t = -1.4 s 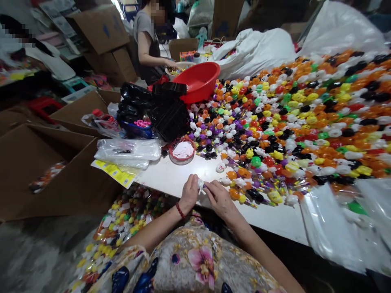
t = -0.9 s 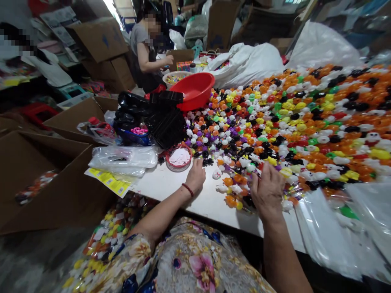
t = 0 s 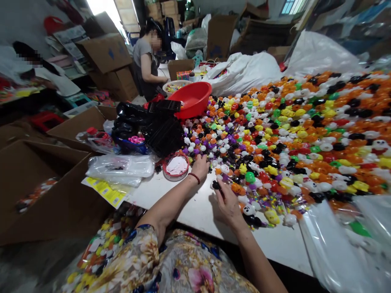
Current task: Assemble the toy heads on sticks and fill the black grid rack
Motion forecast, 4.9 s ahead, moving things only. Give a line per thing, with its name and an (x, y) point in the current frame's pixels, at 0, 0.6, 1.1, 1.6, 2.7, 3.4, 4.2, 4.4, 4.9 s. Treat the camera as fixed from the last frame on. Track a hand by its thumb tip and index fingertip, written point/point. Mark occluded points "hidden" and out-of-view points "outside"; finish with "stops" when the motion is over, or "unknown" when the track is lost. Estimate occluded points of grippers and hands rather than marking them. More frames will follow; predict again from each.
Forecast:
toy stick with black collar: (216, 186) (215, 185) (215, 190) (213, 195) hidden (208, 184) (209, 192) (207, 195) (260, 178)
white ghost toy head: hidden hidden hidden hidden (186, 136) (198, 188) (201, 192) (201, 194) hidden
left hand: (210, 163)/(210, 158) (210, 176)/(208, 172) (212, 182)/(210, 182) (212, 188)/(211, 193) (191, 139)/(190, 137) (200, 177)/(199, 184) (204, 180)/(202, 188) (204, 180)/(201, 191) (204, 172)/(205, 174)
right hand: (218, 189)/(215, 178) (219, 192)/(215, 179) (219, 196)/(216, 186) (214, 198)/(214, 194) (203, 172)/(198, 172) (213, 179)/(216, 181) (210, 190)/(213, 190) (207, 195)/(210, 195) (250, 178)/(253, 173)

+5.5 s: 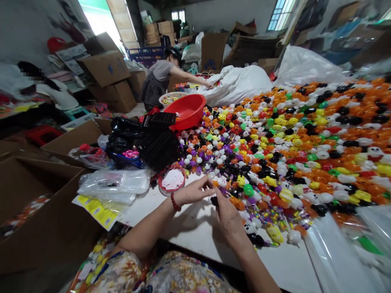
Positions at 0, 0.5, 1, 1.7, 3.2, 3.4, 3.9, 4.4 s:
toy stick with black collar: (214, 200) (232, 220) (240, 223) (232, 219) (228, 232) (224, 236) (225, 219) (255, 203)
orange pumpkin toy head: hidden hidden (214, 126) (205, 160) (218, 228) (217, 232) (216, 216) (252, 192)
left hand: (214, 193)/(212, 189) (224, 132)/(222, 122) (214, 127)/(214, 126) (212, 150)/(209, 153) (226, 219)/(216, 223) (226, 220)/(216, 228) (217, 200)/(215, 211) (199, 192)/(196, 196)
right hand: (218, 205)/(215, 185) (235, 224)/(229, 204) (242, 225)/(235, 208) (233, 221)/(227, 204) (233, 233)/(229, 230) (227, 236)/(229, 243) (229, 226)/(223, 220) (255, 210)/(251, 206)

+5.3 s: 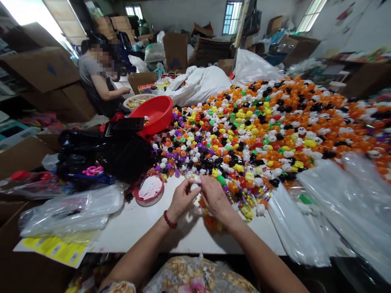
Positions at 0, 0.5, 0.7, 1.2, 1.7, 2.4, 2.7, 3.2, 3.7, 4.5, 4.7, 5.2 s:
black grid rack: hidden hidden hidden hidden hidden hidden hidden hidden hidden (144, 171) (156, 198) (169, 220)
orange pumpkin toy head: hidden hidden (221, 153) (198, 192) (198, 199) (202, 204) (195, 213) (201, 203) (200, 199) (201, 200) (204, 195) (198, 198)
toy stick with white collar: (195, 189) (191, 196) (190, 196) (205, 196) (207, 201) (205, 211) (199, 218) (203, 213) (202, 209) (203, 209) (205, 203) (201, 207)
left hand: (200, 186)/(196, 184) (189, 183)/(187, 189) (189, 184)/(187, 190) (198, 186)/(198, 189) (197, 192)/(196, 199) (200, 201)/(198, 210) (195, 203)/(196, 209) (126, 168)/(124, 164) (127, 173)/(129, 169) (138, 178)/(141, 178) (149, 225)/(156, 222) (177, 250)/(179, 243)
right hand: (202, 190)/(194, 180) (220, 154)/(218, 152) (219, 152)/(219, 151) (205, 199)/(201, 182) (213, 207)/(205, 196) (205, 212)/(199, 209) (197, 222)/(196, 218) (197, 218)/(196, 215) (198, 215)/(200, 217) (199, 214)/(200, 214) (200, 209)/(201, 207) (196, 213)/(197, 210)

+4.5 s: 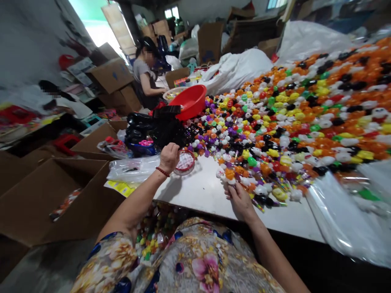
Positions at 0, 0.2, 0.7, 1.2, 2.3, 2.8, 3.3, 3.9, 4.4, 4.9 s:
black grid rack: (181, 145) (191, 165) (199, 187) (200, 192) (208, 188) (211, 188) (214, 185) (213, 185) (213, 191) (214, 190)
orange pumpkin toy head: (230, 174) (233, 171) (227, 171) (225, 170) (213, 168) (194, 176) (194, 174) (187, 185) (188, 179) (188, 178)
toy stick with white collar: (231, 182) (234, 178) (229, 179) (222, 179) (212, 177) (201, 181) (193, 181) hidden hidden hidden
left hand: (177, 149)/(179, 150) (185, 183)/(190, 183) (206, 210)/(207, 206) (207, 215)/(203, 201) (196, 194)/(194, 187) (190, 189)/(190, 182) (187, 189)/(190, 185) (188, 189)/(189, 186) (191, 186)/(187, 186) (192, 183)/(190, 186)
right hand: (227, 184)/(228, 187) (228, 181)/(229, 182) (225, 182)/(226, 182) (217, 181)/(218, 185) (202, 180)/(205, 184) (199, 184)/(203, 188) (188, 184)/(189, 183) (191, 188)/(188, 188) (238, 174)/(233, 173) (239, 171)/(241, 172)

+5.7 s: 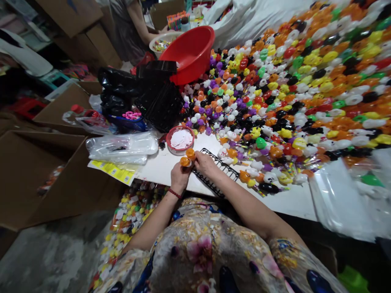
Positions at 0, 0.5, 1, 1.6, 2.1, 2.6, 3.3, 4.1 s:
orange pumpkin toy with purple collar: (232, 153) (230, 153) (221, 153) (206, 147) (199, 153) (198, 149) stops
white toy on stick: hidden hidden hidden hidden hidden (227, 159) (208, 146) (210, 143)
right hand: (193, 161)/(189, 160) (225, 162)/(221, 161) (230, 157)/(228, 156) (199, 154)/(198, 152) (200, 156)/(198, 154) (231, 165)/(229, 167) (207, 150)/(205, 147) (208, 149)/(209, 146)

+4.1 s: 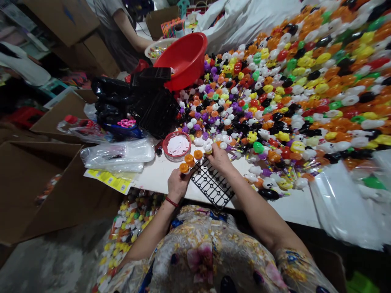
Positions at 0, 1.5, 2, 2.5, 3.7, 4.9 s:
white ghost toy on stick: hidden (229, 129) (197, 173) (191, 174) stops
left hand: (192, 171)/(188, 173) (191, 173)/(188, 174) (191, 180)/(190, 172) (191, 179)/(189, 175) (195, 179)/(194, 181) (195, 179)/(195, 181)
right hand: (206, 154)/(207, 150) (234, 143)/(231, 140) (194, 178)/(192, 177) (193, 178)/(190, 177) (200, 172)/(199, 168) (203, 173)/(200, 173)

